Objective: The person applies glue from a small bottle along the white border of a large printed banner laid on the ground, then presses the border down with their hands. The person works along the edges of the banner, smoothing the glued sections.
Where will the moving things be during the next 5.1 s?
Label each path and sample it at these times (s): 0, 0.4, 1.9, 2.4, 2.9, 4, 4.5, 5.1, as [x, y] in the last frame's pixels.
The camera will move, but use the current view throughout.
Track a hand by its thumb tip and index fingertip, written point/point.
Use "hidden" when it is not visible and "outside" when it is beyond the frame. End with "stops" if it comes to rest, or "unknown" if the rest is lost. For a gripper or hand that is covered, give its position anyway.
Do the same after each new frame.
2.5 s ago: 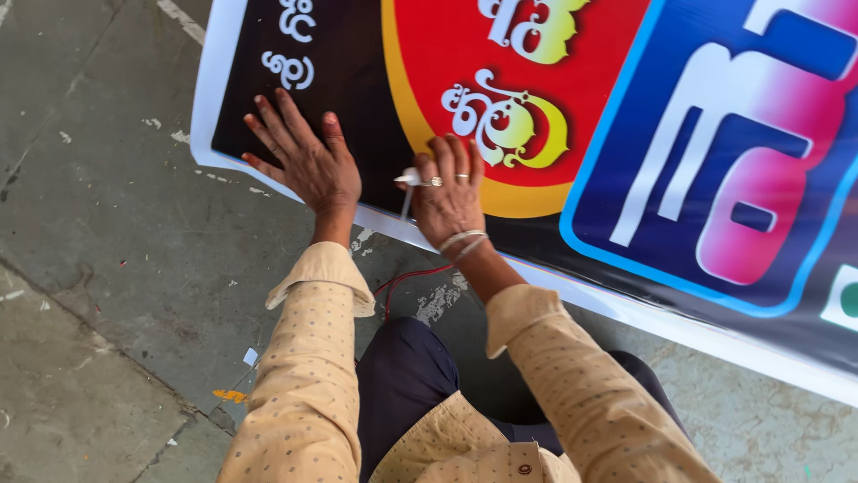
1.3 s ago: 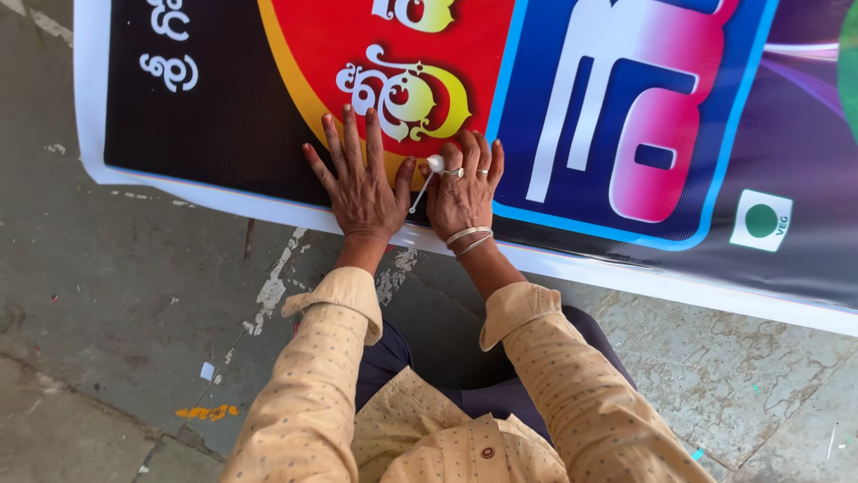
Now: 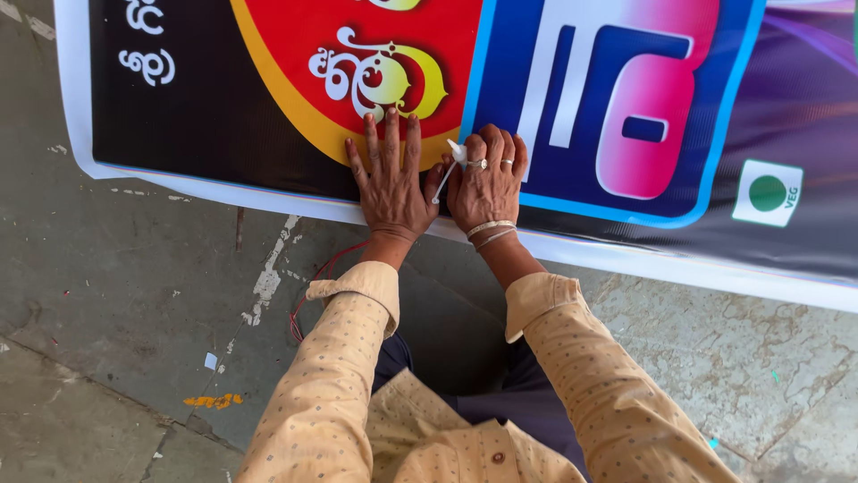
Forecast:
small white glue bottle: [460, 154] [457, 174] hidden [297, 217] [286, 215] [94, 18] [83, 9] [137, 37]
large printed banner with white border: [483, 114] [483, 114] [330, 87] outside outside outside outside outside
left hand: [441, 161]/[411, 113] [441, 175]/[415, 127] outside outside outside outside outside outside
right hand: [458, 167]/[470, 139] [457, 184]/[467, 152] unknown

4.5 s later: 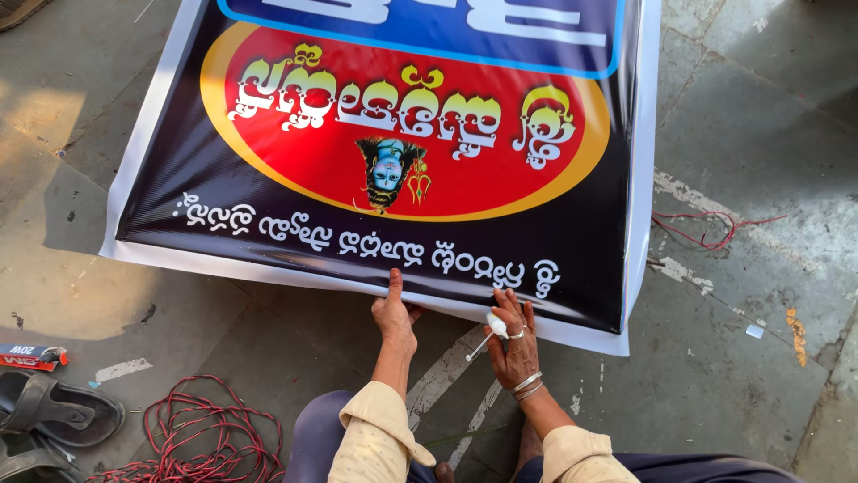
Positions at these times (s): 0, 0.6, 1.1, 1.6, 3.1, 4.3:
small white glue bottle: [497, 325] [509, 297] [520, 286] [479, 293] [628, 307] [496, 225]
large printed banner with white border: [409, 148] [387, 170] [398, 181] [406, 188] [403, 179] [386, 186]
left hand: [396, 270]/[405, 285] [446, 275]/[448, 294] [382, 277]/[389, 272] [401, 247]/[398, 257] [403, 248]/[391, 256] [417, 286]/[415, 295]
right hand: [489, 327]/[492, 309] [503, 298]/[511, 286] [506, 285]/[515, 272] [475, 303]/[480, 286] [612, 301]/[630, 299] [497, 231]/[505, 217]

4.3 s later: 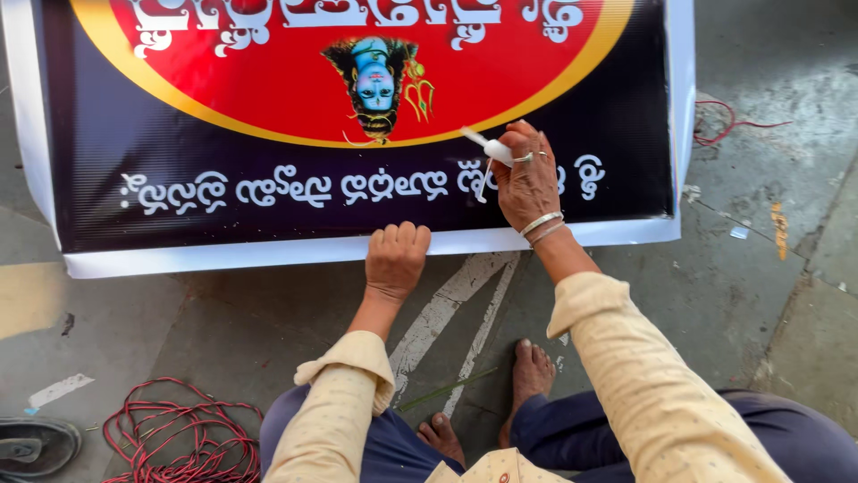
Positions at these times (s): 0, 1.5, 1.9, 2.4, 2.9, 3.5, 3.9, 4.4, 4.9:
small white glue bottle: [497, 150] [479, 181] [480, 174] [478, 171] [479, 171] [498, 153] [576, 149] [619, 141] [589, 139]
left hand: [415, 234]/[415, 245] [410, 245]/[410, 258] [411, 232]/[413, 226] [402, 239]/[413, 223] [442, 266]/[439, 221] [438, 266]/[443, 216] [441, 268]/[446, 220] [437, 288]/[438, 224] [436, 278]/[439, 222]
right hand: [499, 158]/[508, 140] [478, 191]/[487, 170] [478, 184]/[488, 164] [474, 181]/[486, 162] [474, 181]/[487, 160] [498, 166]/[507, 142] [565, 158]/[583, 141] [603, 143]/[624, 137] [577, 146]/[599, 132]

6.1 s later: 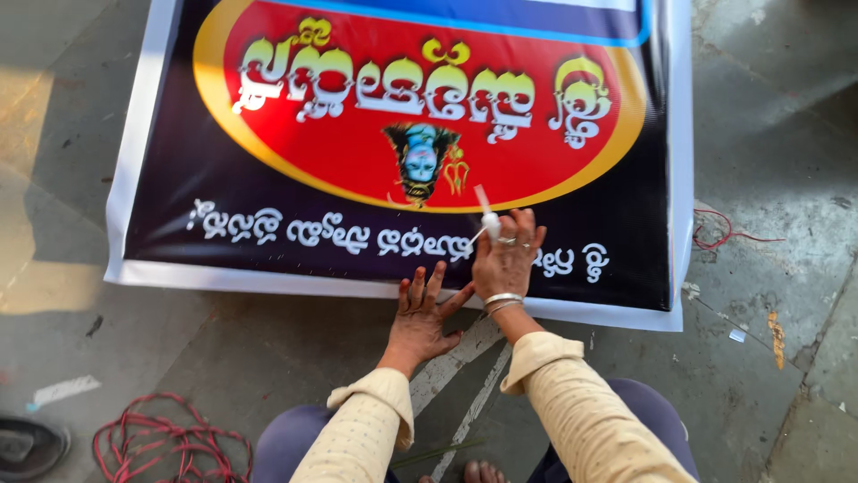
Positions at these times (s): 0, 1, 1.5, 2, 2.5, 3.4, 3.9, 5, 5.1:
small white glue bottle: [491, 223] [486, 231] [488, 250] [494, 238] [458, 234] [536, 241] [469, 255] [255, 259] [246, 259]
large printed banner with white border: [409, 148] [409, 148] [409, 148] [409, 148] [409, 148] [409, 148] [409, 148] [403, 168] [404, 169]
left hand: [461, 334]/[472, 286] [407, 317]/[431, 283] [400, 331]/[429, 300] [406, 325]/[435, 294] [407, 325]/[436, 294] [412, 316]/[438, 286] [244, 277]/[244, 258] [294, 222]/[284, 230] [294, 221]/[284, 228]
right hand: [486, 228]/[503, 218] [479, 238]/[493, 227] [483, 255]/[498, 243] [481, 241]/[497, 231] [458, 243]/[469, 226] [535, 249]/[546, 236] [462, 262]/[470, 247] [253, 268]/[249, 249] [244, 267]/[240, 248]

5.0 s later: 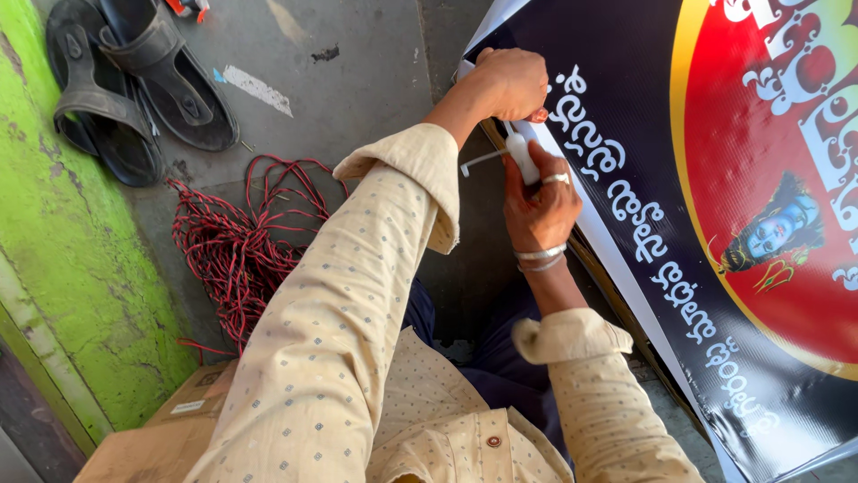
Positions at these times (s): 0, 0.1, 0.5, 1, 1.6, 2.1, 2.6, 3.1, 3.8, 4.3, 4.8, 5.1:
small white glue bottle: [521, 156] [515, 148] [555, 192] [620, 296] [644, 359] [661, 221] [549, 187] [527, 176] [524, 170] [520, 157] [515, 163] [520, 205]
large printed banner with white border: [717, 208] [716, 209] [721, 211] [752, 228] [746, 227] [737, 213] [723, 200] [746, 198] [790, 189] outside outside outside
left hand: [542, 118]/[522, 112] [542, 116]/[524, 110] [549, 114]/[532, 105] [533, 112]/[518, 99] [523, 142]/[510, 136] [525, 168]/[508, 184] [526, 178]/[512, 186] [508, 169]/[500, 173] [474, 105]/[467, 127] [417, 83]/[444, 123] [418, 101]/[449, 116] [413, 97]/[446, 115]
right hand: [508, 157]/[530, 145] [502, 149]/[524, 136] [540, 188]/[564, 181] [608, 289]/[628, 287] [641, 358]/[650, 353] [642, 223]/[670, 209] [552, 194]/[561, 162] [532, 186]/[541, 158] [522, 181]/[542, 152] [524, 172]/[538, 145] [518, 181]/[529, 153] [537, 220]/[535, 192]

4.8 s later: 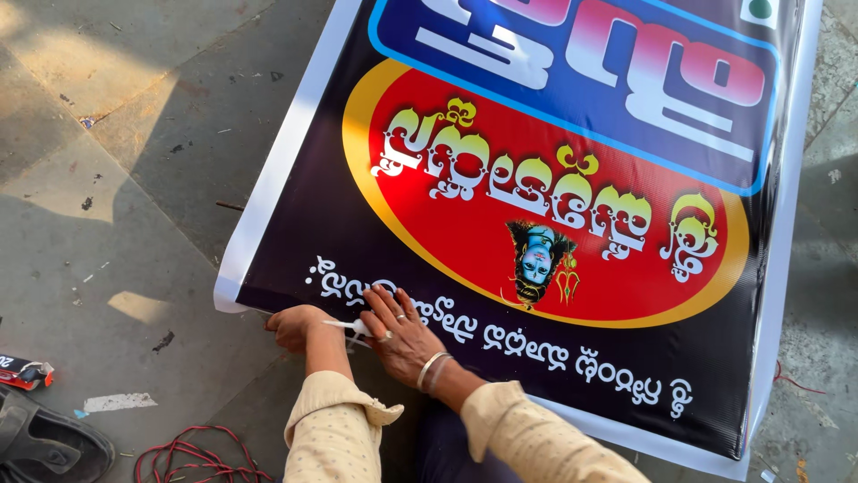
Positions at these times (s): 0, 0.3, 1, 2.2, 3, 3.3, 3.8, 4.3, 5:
small white glue bottle: [361, 327] [391, 351] [388, 350] [379, 340] stops
large printed banner with white border: [536, 201] [534, 202] [535, 200] [544, 162] [540, 175] stops
left hand: [270, 328]/[308, 317] [267, 326]/[307, 317] [261, 322]/[308, 315] [253, 316]/[300, 311] stops
right hand: [372, 338]/[367, 314] [412, 353]/[395, 334] [410, 353]/[389, 336] [397, 351]/[385, 326] stops

